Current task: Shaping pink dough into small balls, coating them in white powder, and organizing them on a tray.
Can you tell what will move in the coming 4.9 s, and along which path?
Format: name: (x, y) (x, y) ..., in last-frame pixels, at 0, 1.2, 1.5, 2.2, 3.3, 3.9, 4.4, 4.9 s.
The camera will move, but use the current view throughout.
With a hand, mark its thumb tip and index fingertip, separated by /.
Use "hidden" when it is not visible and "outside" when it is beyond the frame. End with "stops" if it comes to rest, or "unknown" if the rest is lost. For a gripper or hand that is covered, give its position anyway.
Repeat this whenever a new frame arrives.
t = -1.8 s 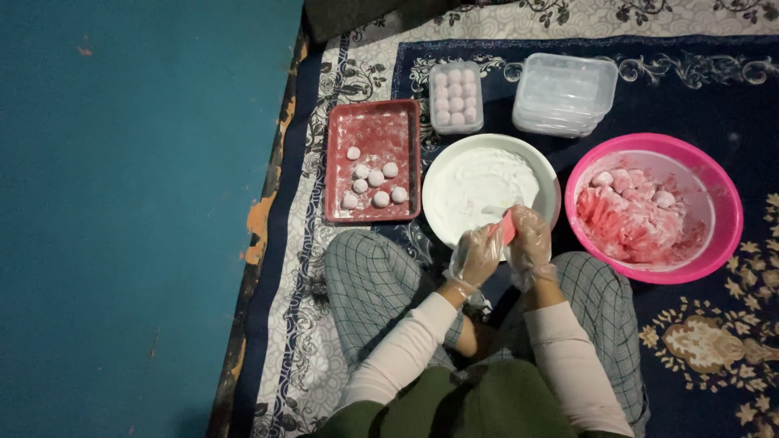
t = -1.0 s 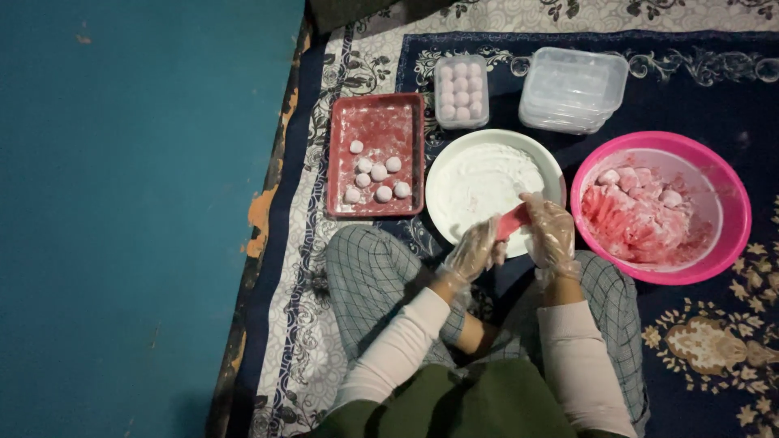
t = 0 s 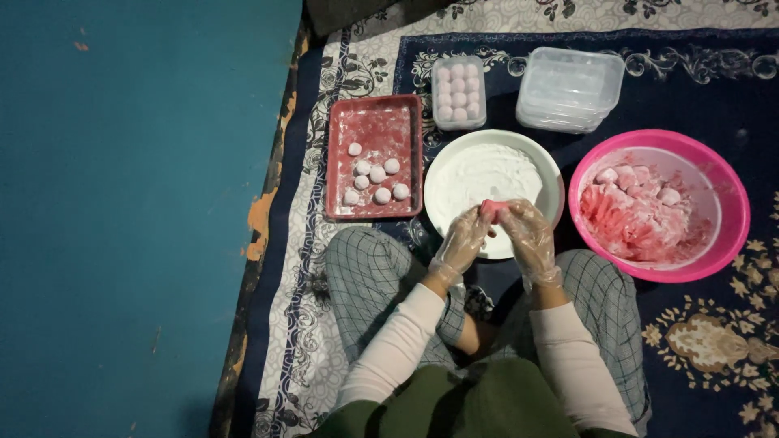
small pink dough ball: (492, 209) (469, 199) (473, 209) (473, 217) (470, 213) (484, 211) (492, 222) (491, 216)
left hand: (490, 210)/(495, 217) (485, 200)/(478, 186) (494, 209)/(487, 199) (497, 211)/(469, 215) (484, 214)/(486, 208) (471, 194)/(495, 190) (496, 206)/(504, 217) (489, 200)/(504, 222)
right hand: (494, 207)/(495, 207) (495, 224)/(484, 215) (514, 223)/(500, 206) (516, 221)/(509, 204) (516, 212)/(509, 199) (479, 232)/(493, 203) (496, 212)/(499, 213) (485, 226)/(489, 208)

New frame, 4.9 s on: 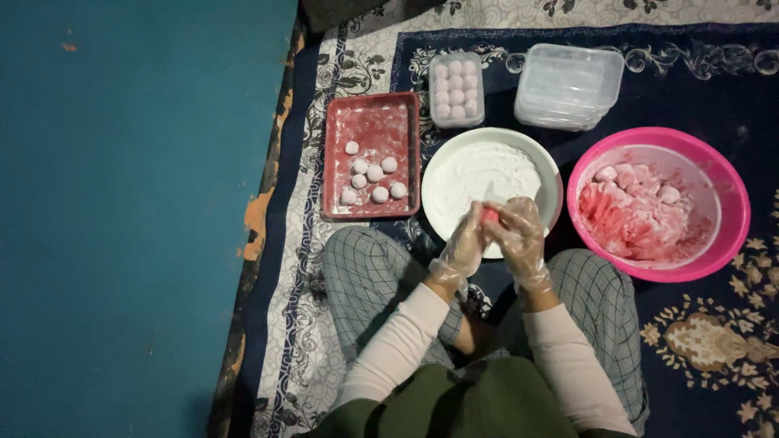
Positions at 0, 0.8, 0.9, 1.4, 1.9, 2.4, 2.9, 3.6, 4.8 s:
left hand: (488, 199)/(503, 221) (470, 193)/(495, 206) (471, 192)/(495, 209) (484, 202)/(503, 215) (476, 196)/(499, 208) (495, 199)/(514, 207) (488, 203)/(508, 225) (483, 199)/(495, 207) (485, 197)/(496, 201)
right hand: (484, 225)/(489, 206) (487, 227)/(491, 205) (483, 226)/(492, 205) (479, 230)/(496, 208) (477, 236)/(496, 201) (487, 228)/(494, 214) (494, 217)/(498, 211) (523, 212)/(512, 197) (508, 210)/(509, 202)

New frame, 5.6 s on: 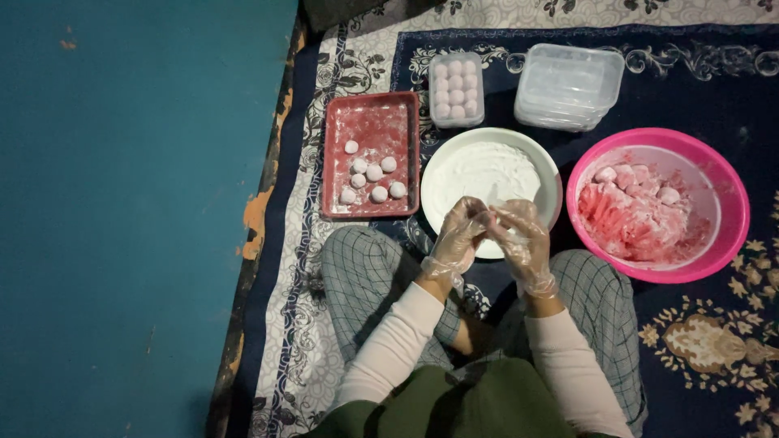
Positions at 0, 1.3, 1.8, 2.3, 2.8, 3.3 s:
small pink dough ball: hidden (494, 231) (486, 228) (479, 225) hidden hidden
left hand: (490, 213)/(484, 209) (497, 217)/(495, 210) (500, 221)/(516, 211) (493, 218)/(503, 205) (462, 194)/(489, 183) (481, 190)/(532, 203)
right hand: (485, 224)/(493, 208) (505, 210)/(508, 203) (499, 210)/(500, 177) (478, 222)/(495, 177) (454, 254)/(450, 205) (484, 229)/(490, 183)

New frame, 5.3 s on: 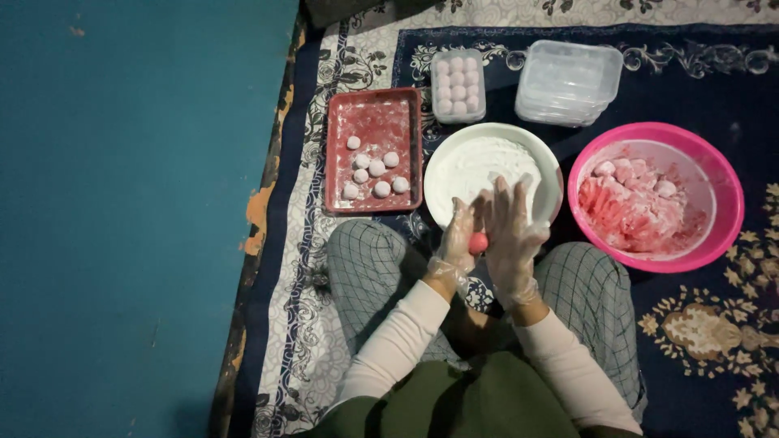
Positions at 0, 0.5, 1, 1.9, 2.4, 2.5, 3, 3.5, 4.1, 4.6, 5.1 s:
small pink dough ball: (478, 242) (494, 251) (479, 239) (482, 236) (472, 231) (481, 230) (495, 243) (468, 228) (473, 228) stops
left hand: (461, 200)/(491, 193) (500, 228)/(510, 226) (478, 223)/(513, 242) (480, 207)/(496, 210) (484, 202)/(494, 198) (486, 207)/(496, 202) (494, 223)/(505, 222) (445, 182)/(475, 168) (458, 196)/(496, 188) (444, 183)/(490, 178) (446, 241)/(467, 213)
right hand: (549, 232)/(517, 181) (527, 242)/(510, 168) (494, 218)/(496, 177) (524, 200)/(525, 175) (475, 230)/(476, 180) (495, 220)/(493, 177) (501, 229)/(510, 211) (471, 220)/(478, 177) (475, 218)/(493, 182) (478, 223)/(486, 178) (510, 189)/(491, 165)

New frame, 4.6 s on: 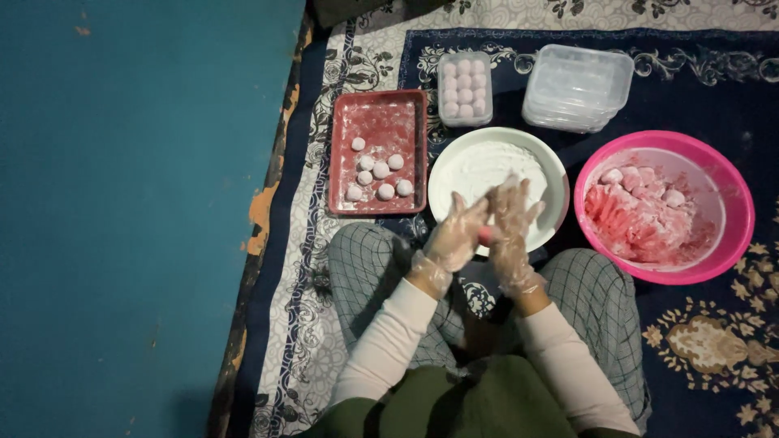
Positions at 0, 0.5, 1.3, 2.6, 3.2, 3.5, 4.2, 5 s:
small pink dough ball: (486, 234) (485, 238) (484, 243) (506, 174) (503, 176) hidden hidden hidden
left hand: (452, 188)/(500, 183) (453, 246)/(475, 218) (458, 208)/(505, 217) (428, 178)/(456, 168) (427, 176)/(459, 165) (424, 176)/(455, 165) (424, 180)/(455, 168) (400, 183)/(431, 163)
right hand: (486, 230)/(495, 184) (520, 196)/(501, 170) (492, 209)/(503, 175) (501, 176)/(506, 164) (509, 157)/(515, 154) (487, 166)/(488, 164) (490, 153)/(505, 160) (454, 189)/(451, 183)

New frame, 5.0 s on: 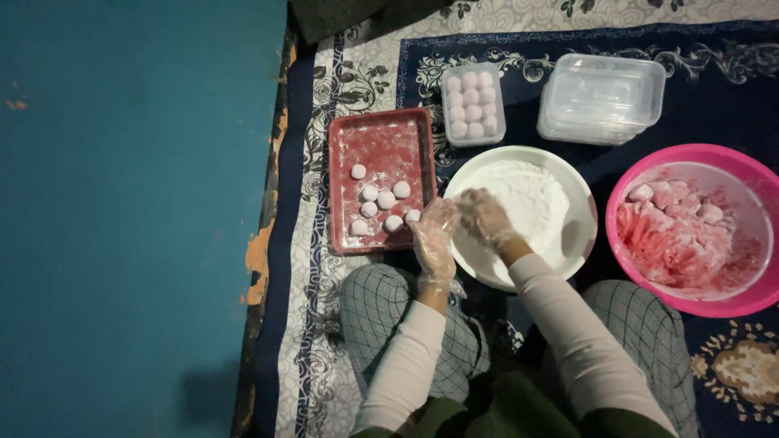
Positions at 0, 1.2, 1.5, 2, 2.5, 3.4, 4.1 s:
small pink dough ball: hidden hidden (514, 225) hidden hidden hidden (528, 232)
left hand: (406, 223)/(437, 196) (422, 217)/(457, 200) (421, 217)/(457, 201) (421, 216)/(459, 201) (424, 218)/(460, 203) (425, 220)/(459, 208) (491, 231)/(498, 221)
right hand: (461, 215)/(457, 207) (510, 223)/(514, 214) (537, 227)/(533, 203) (499, 229)/(500, 219) (511, 256)/(515, 249) (508, 248)/(503, 228) (530, 237)/(522, 222)

